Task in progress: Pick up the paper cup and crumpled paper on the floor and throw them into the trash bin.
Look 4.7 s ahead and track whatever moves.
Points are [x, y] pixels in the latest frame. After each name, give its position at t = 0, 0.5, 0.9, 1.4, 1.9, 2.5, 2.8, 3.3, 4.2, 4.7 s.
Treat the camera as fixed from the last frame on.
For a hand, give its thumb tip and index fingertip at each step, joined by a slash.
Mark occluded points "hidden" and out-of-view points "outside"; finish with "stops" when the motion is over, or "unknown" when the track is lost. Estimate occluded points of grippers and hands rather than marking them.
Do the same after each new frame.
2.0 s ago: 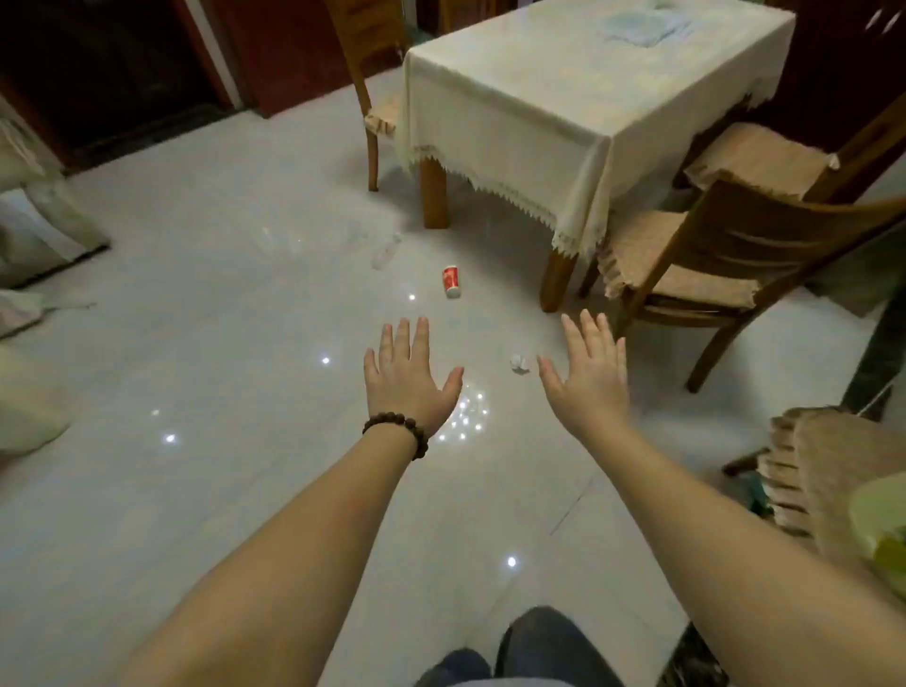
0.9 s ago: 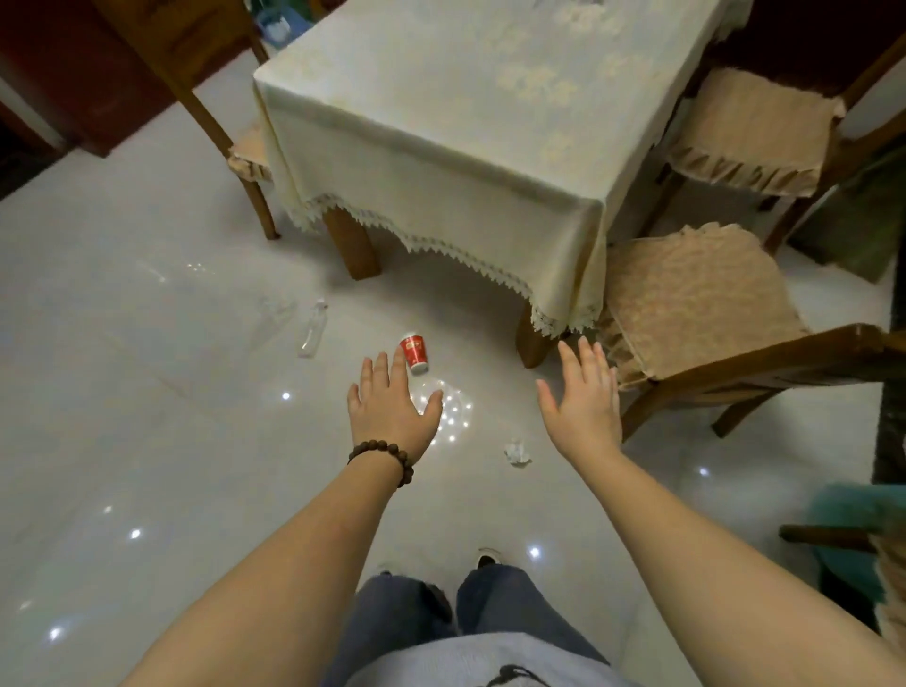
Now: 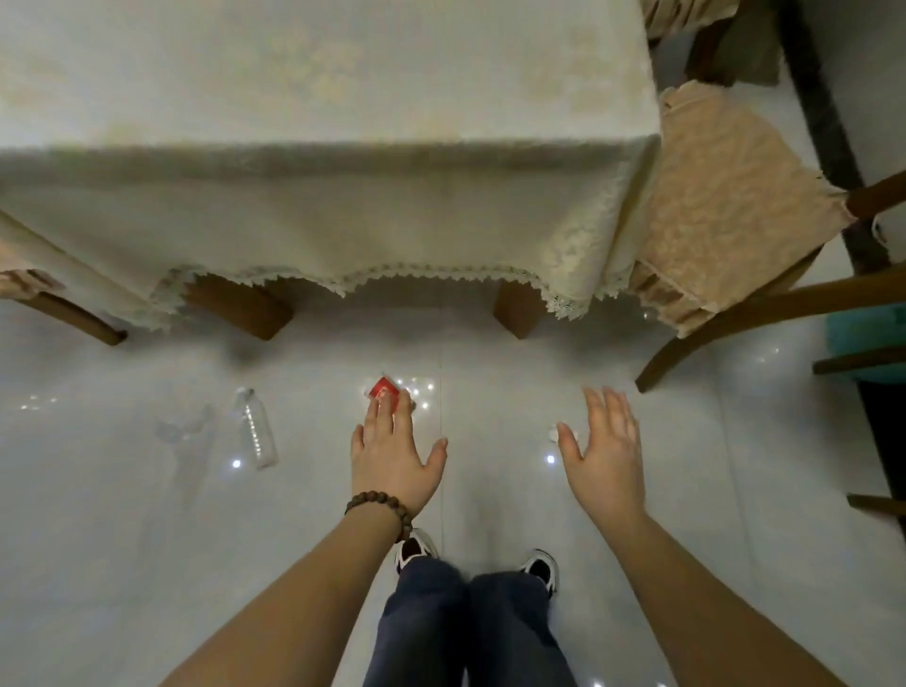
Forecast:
red paper cup: [388, 392] [388, 392] [388, 392] [388, 386] [387, 387] [184, 513] outside outside outside outside
crumpled white paper: [556, 433] [556, 433] [552, 429] [502, 382] [478, 377] [334, 408] [104, 501] outside outside outside
left hand: [442, 429]/[401, 385] [460, 429]/[443, 400] [444, 402]/[429, 377] [411, 382]/[365, 386] [409, 392]/[377, 383] [218, 508]/[137, 517] outside outside outside outside
right hand: [563, 422]/[587, 386] [554, 451]/[572, 429] [549, 437]/[553, 421] [504, 390]/[499, 379] [476, 384]/[472, 372] [325, 424]/[316, 405] [88, 532]/[74, 503] outside outside outside

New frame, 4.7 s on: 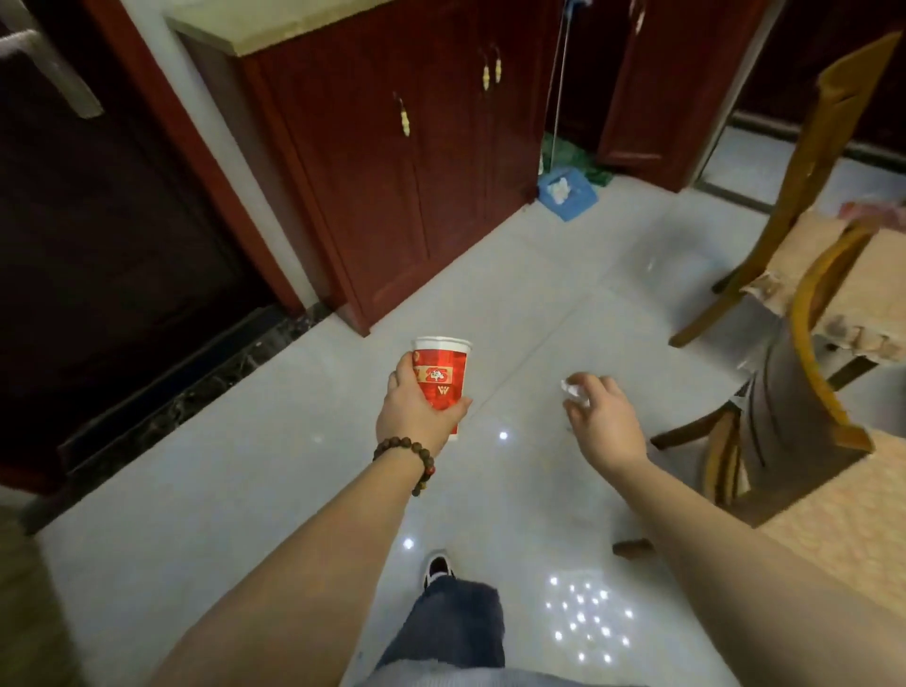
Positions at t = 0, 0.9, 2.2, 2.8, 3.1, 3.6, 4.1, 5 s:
red paper cup: [440, 375] [601, 112] [787, 38] [897, 67] outside [891, 192] [893, 201] [893, 201]
crumpled white paper: [573, 390] [683, 129] [839, 49] outside outside outside [904, 197] hidden
left hand: [470, 395]/[411, 351] [615, 123]/[588, 98] [792, 37]/[790, 24] [901, 60]/outside outside [892, 181]/[902, 182] [888, 179]/[896, 178] outside
right hand: [571, 405]/[569, 385] [678, 129]/[681, 124] [832, 50]/[839, 47] outside outside [903, 180]/outside [902, 193]/outside outside

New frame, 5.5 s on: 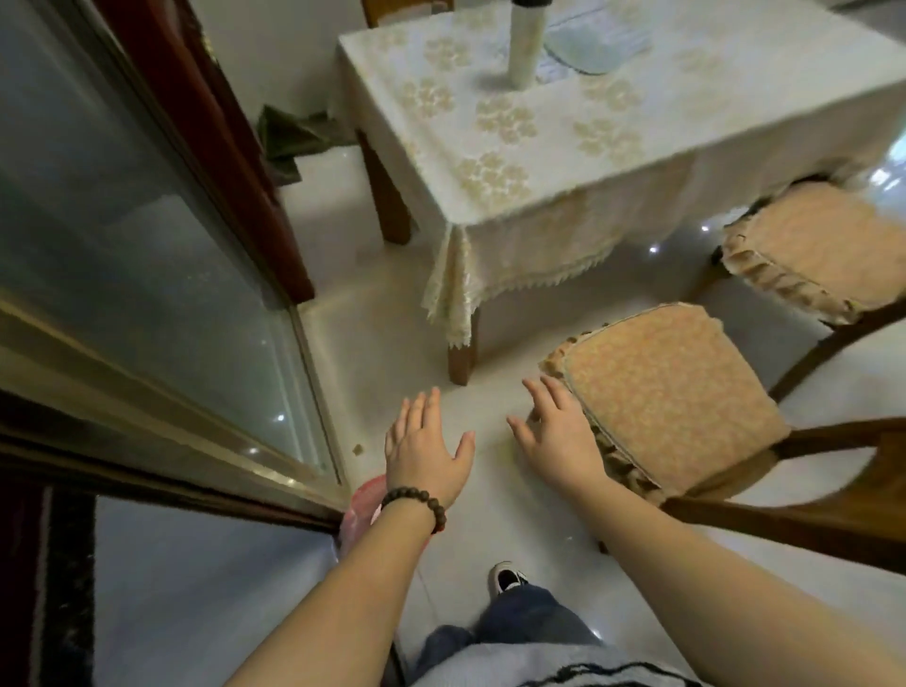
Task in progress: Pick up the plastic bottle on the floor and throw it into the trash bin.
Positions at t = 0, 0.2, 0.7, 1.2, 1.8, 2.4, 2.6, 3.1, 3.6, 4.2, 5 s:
left hand: [466, 425]/[429, 382] [540, 451]/[511, 400] [843, 683]/[827, 596] outside outside outside outside outside outside outside [893, 212]/[893, 230]
right hand: [510, 415]/[525, 377] [590, 459]/[614, 427] outside outside outside outside outside outside outside outside [852, 183]/[833, 187]

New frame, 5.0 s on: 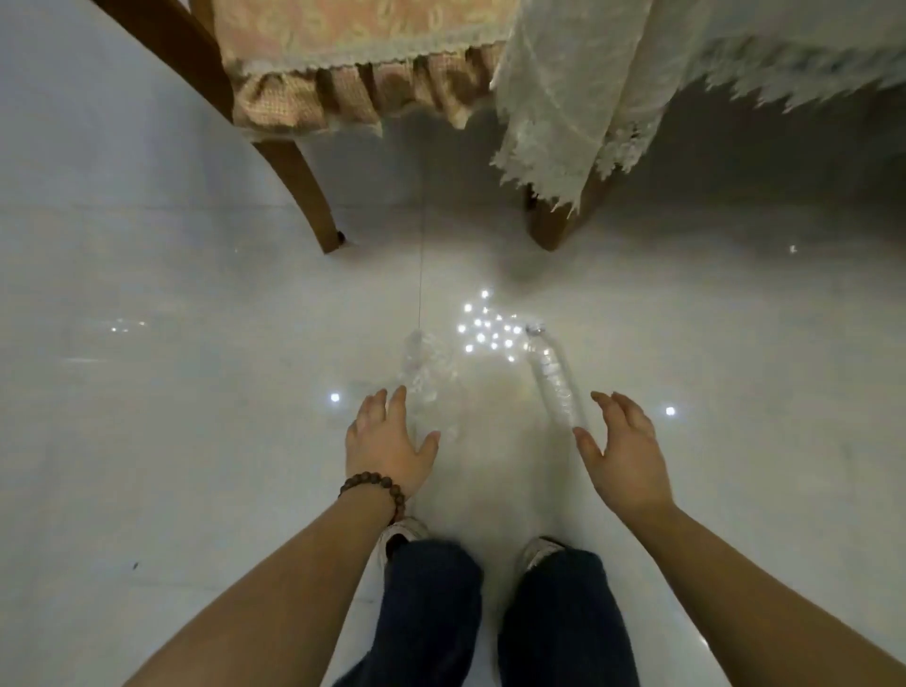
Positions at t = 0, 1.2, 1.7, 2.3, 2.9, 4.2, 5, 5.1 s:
clear plastic bottle: [553, 380] [526, 342] hidden hidden hidden outside outside outside
clear plastic wrapper: [429, 371] [409, 359] hidden hidden hidden outside outside outside
left hand: [436, 424]/[397, 380] [395, 378]/[390, 377] unknown
right hand: [577, 427]/[596, 392] [512, 388]/[559, 315] unknown

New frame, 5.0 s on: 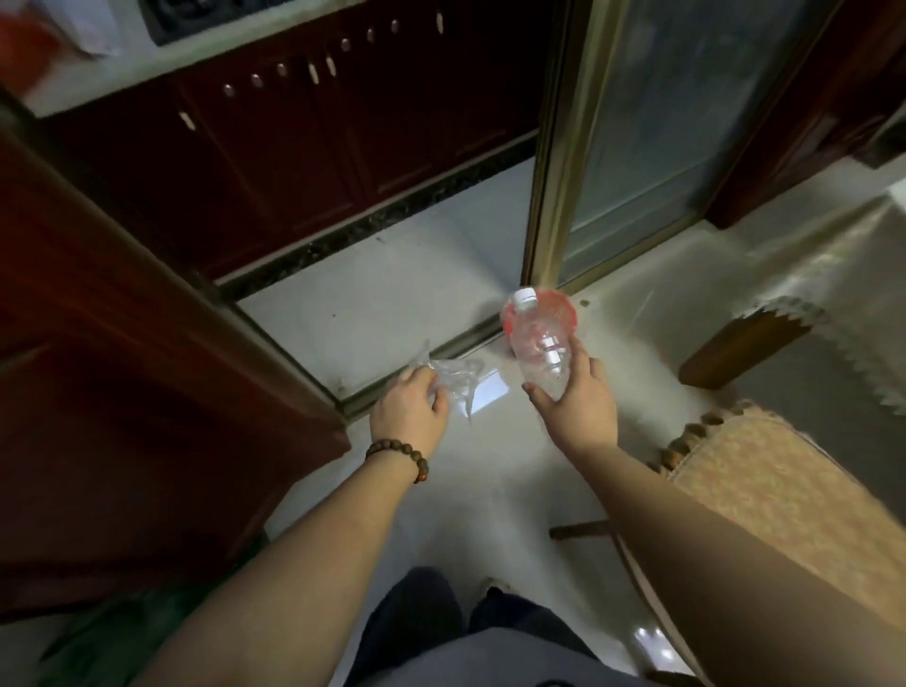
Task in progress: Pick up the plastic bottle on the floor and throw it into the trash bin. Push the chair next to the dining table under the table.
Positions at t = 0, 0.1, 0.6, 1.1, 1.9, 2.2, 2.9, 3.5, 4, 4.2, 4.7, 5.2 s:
clear plastic bottle: [541, 346] [547, 319] [569, 243] [580, 297] [541, 308] [530, 319] [542, 220] hidden hidden hidden hidden hidden
clear plastic wrapper: [452, 377] [476, 340] [519, 238] [541, 290] [525, 300] hidden hidden hidden hidden hidden hidden hidden
wooden chair with cushion: [772, 524] [772, 524] [772, 524] [772, 524] [772, 524] [772, 524] [772, 524] [772, 524] [772, 524] [772, 524] [772, 524] [743, 594]
left hand: [436, 386]/[428, 388] [459, 349]/[452, 351] [504, 243]/[501, 244] [532, 285]/[538, 288] [520, 301]/[516, 289] [510, 301]/[506, 288] [543, 211]/[540, 190] [609, 236]/[623, 206] [693, 426]/[724, 373] [730, 584]/[769, 512] outside/[869, 676] outside/[759, 658]
right hand: [527, 383]/[572, 332] [536, 349]/[583, 306] [550, 259]/[595, 247] [566, 305]/[599, 300] [532, 314]/[555, 307] [520, 321]/[543, 313] [573, 223]/[606, 214] [637, 260]/[691, 264] [784, 552]/outside outside outside outside

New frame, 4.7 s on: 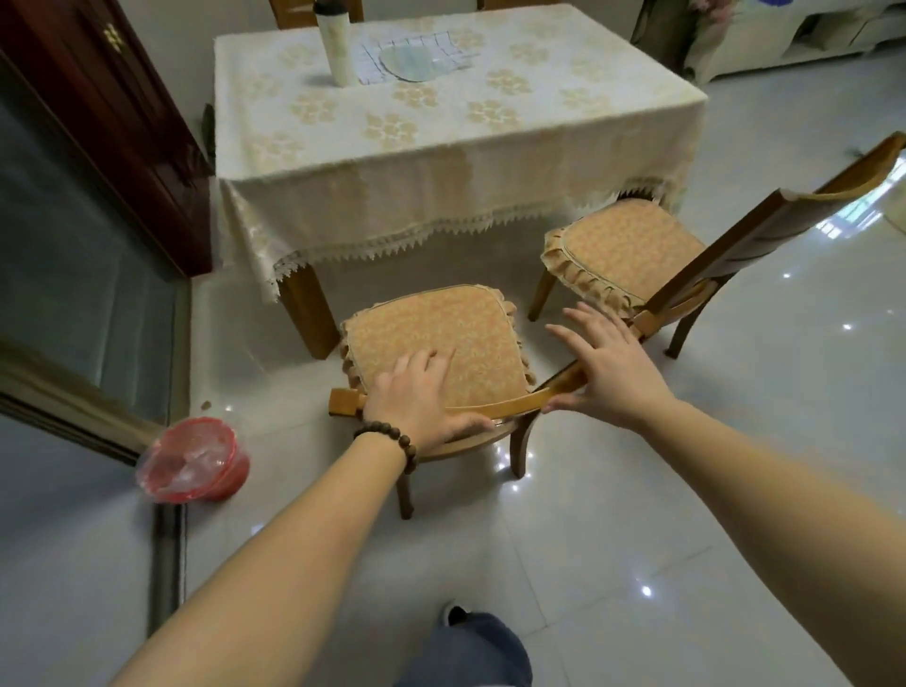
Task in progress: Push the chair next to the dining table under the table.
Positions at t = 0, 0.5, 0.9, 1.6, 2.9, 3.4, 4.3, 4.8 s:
wooden chair with cushion: [460, 382] [459, 384] [471, 358] [440, 312] [399, 247] [381, 234] [368, 216] [368, 216]
left hand: [495, 414]/[449, 342] [458, 410]/[444, 392] [503, 362]/[497, 359] [422, 282]/[418, 278] [353, 183]/[356, 180] [330, 161]/[327, 163] [384, 143]/[354, 114] [538, 188]/[517, 164]
right hand: [540, 402]/[548, 322] [577, 392]/[566, 376] [597, 323]/[591, 315] [525, 278]/[524, 260] [430, 159]/[431, 157] [404, 145]/[407, 141] [424, 138]/[419, 104] [596, 204]/[603, 171]

